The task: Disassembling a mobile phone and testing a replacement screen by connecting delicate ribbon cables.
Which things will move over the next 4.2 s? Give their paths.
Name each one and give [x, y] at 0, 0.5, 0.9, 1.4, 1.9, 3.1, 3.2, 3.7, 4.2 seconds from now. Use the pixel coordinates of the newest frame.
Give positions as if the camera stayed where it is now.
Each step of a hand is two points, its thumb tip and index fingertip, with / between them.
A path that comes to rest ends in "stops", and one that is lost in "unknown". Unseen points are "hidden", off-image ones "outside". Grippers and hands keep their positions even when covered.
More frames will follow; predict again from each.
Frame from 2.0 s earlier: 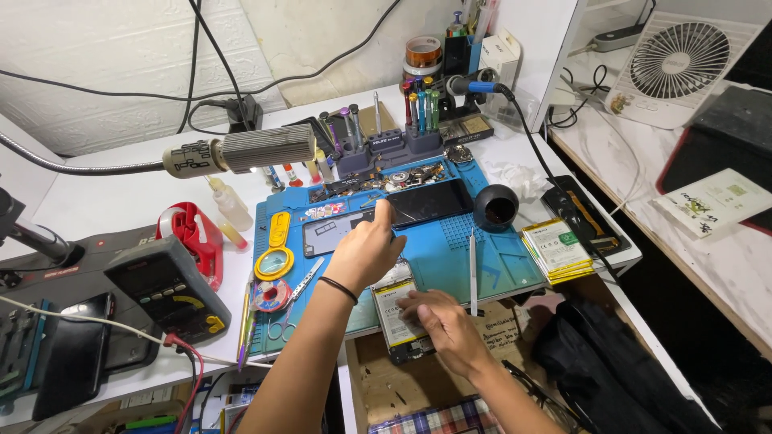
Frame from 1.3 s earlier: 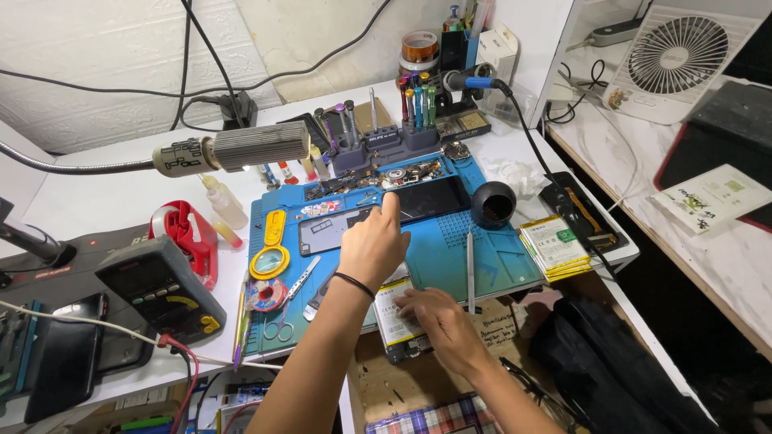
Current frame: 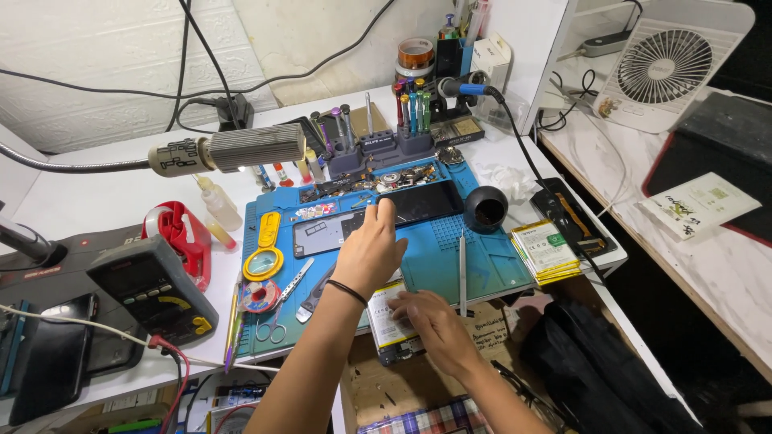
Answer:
left hand: [405, 241]/[390, 224] [376, 232]/[384, 221] [375, 240]/[386, 226] [375, 242]/[388, 226] [376, 242]/[389, 225] [396, 235]/[375, 224] [406, 239]/[388, 226] [380, 240]/[391, 228] [375, 235]/[388, 216]

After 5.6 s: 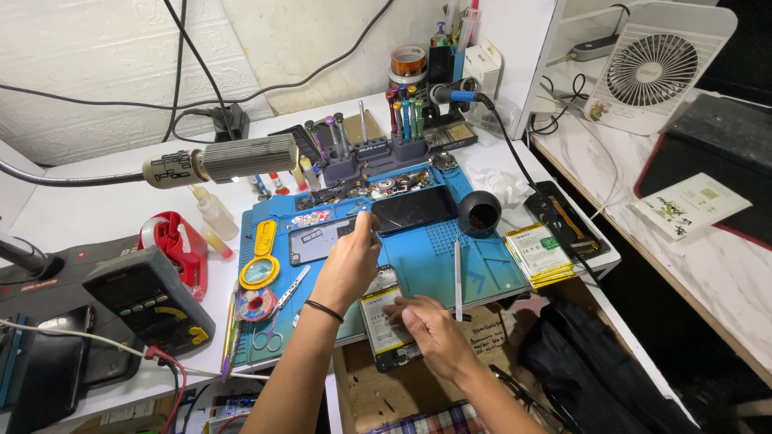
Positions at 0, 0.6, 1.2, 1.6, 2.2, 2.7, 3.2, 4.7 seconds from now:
left hand: [370, 248]/[374, 234] [384, 248]/[386, 234] [383, 247]/[385, 237] [375, 259]/[397, 246] [416, 238]/[394, 232] [405, 245]/[387, 231] stops

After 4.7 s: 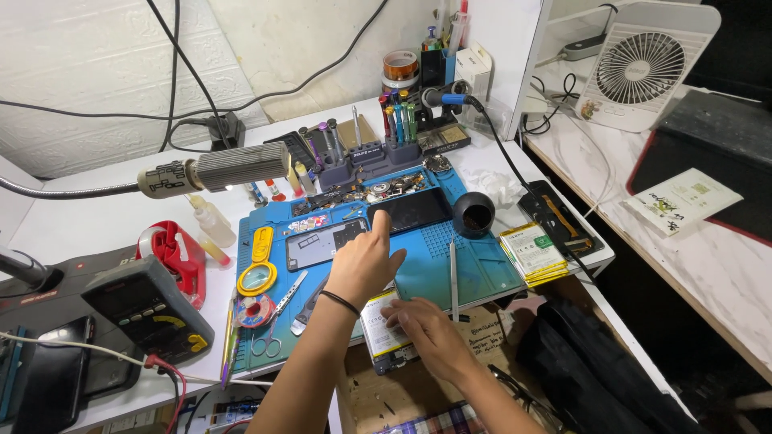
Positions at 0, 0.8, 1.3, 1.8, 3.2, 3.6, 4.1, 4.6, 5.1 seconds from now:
dark precision screwdriver: hidden hidden [357, 259] [373, 273] [368, 248] hidden hidden hidden hidden
left hand: [402, 252]/[383, 237] [371, 250]/[384, 231] [366, 264]/[357, 256] [381, 269]/[374, 260] [373, 248]/[370, 242] [388, 245]/[367, 244] [406, 247]/[382, 244] [390, 245]/[372, 240] [392, 249]/[373, 237]
right hand: [403, 312]/[387, 328] [403, 313]/[384, 326] [394, 312]/[396, 300] [392, 313]/[391, 316] stops

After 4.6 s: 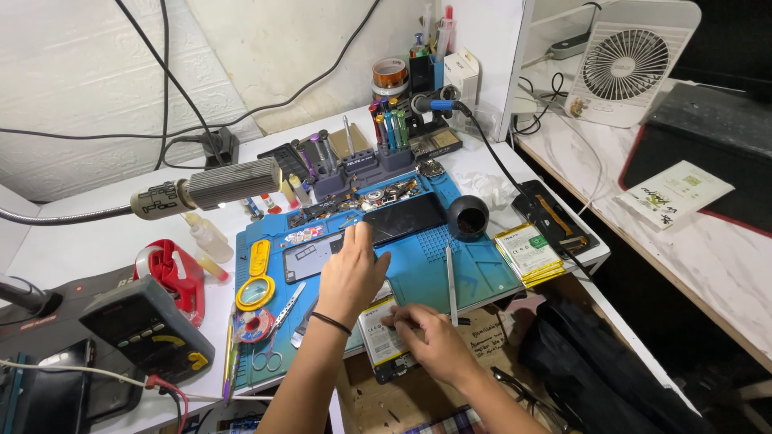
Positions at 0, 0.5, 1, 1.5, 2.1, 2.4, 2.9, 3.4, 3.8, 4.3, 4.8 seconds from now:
dark precision screwdriver: hidden hidden hidden [367, 247] [340, 258] [322, 331] [353, 359] [355, 357] [354, 356] [356, 359] [358, 361]
left hand: [385, 252]/[367, 248] [388, 256]/[369, 245] [385, 255]/[366, 244] [367, 248]/[367, 244] [342, 260]/[340, 251] [341, 322]/[344, 326] [368, 348]/[379, 355] [369, 347]/[375, 362] [366, 345]/[380, 352] [373, 349]/[383, 346] [378, 352]/[382, 341]
right hand: [396, 323]/[389, 323] [394, 323]/[387, 324] [394, 323]/[390, 325] [396, 323]/[387, 323] [395, 325]/[389, 326] [396, 320]/[387, 321] [382, 312]/[381, 322] [332, 260]/[334, 261] [340, 248]/[334, 236] [403, 307]/[394, 294] [405, 313]/[399, 295]

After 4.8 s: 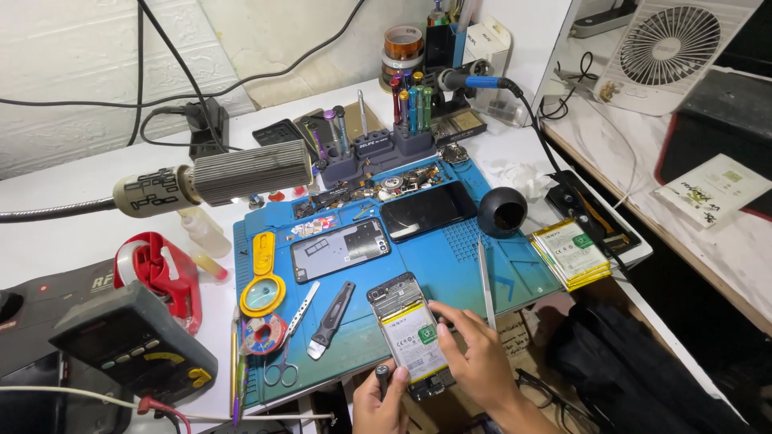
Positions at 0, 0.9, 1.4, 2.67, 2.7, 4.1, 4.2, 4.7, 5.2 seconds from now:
dark precision screwdriver: [382, 377] [376, 380] [377, 382] [372, 377] [373, 379] [395, 270] [396, 271] [381, 267] [390, 266]
left hand: [406, 367]/[407, 352] [399, 368]/[405, 355] [400, 368]/[406, 353] [394, 366]/[402, 361] [395, 365]/[402, 364] [406, 272]/[400, 272] [403, 279]/[404, 271] [392, 267]/[385, 266] [401, 268]/[394, 260]
right hand: [442, 328]/[431, 306] [445, 330]/[429, 306] [447, 331]/[431, 307] [427, 344]/[411, 325] [424, 346]/[410, 328] [425, 352]/[413, 342] stops

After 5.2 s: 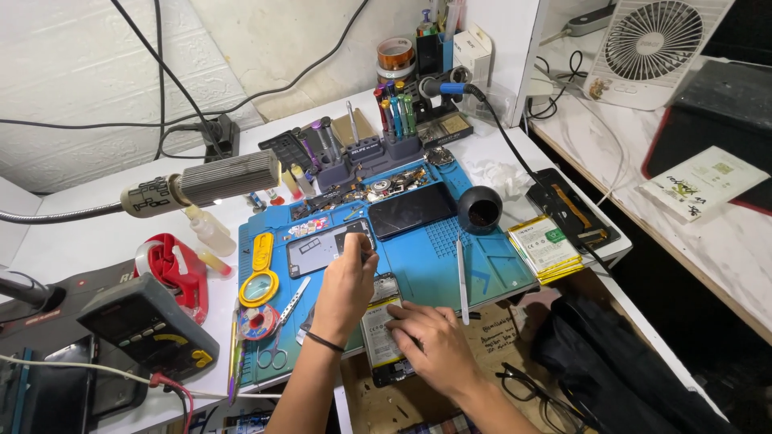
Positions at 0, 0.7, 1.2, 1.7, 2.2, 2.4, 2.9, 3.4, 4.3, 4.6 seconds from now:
dark precision screwdriver: [364, 256] [372, 248] [371, 248] [374, 254] [373, 250] [373, 249] [373, 246] [364, 243] [350, 263] [361, 262]
left hand: [374, 258]/[367, 251] [390, 250]/[361, 248] [393, 242]/[363, 246] [395, 257]/[372, 244] [384, 251]/[359, 239] [389, 254]/[370, 245] [383, 255]/[358, 237] [360, 254]/[365, 246] [362, 259]/[349, 258] [366, 269]/[364, 265]
right hand: [394, 331]/[383, 325] [393, 332]/[383, 326] [393, 333]/[383, 325] [390, 331]/[382, 322] [391, 332]/[384, 321] [391, 331]/[383, 319] [392, 331]/[384, 321] [391, 331]/[384, 319] [393, 328]/[386, 309] [389, 332]/[380, 318]

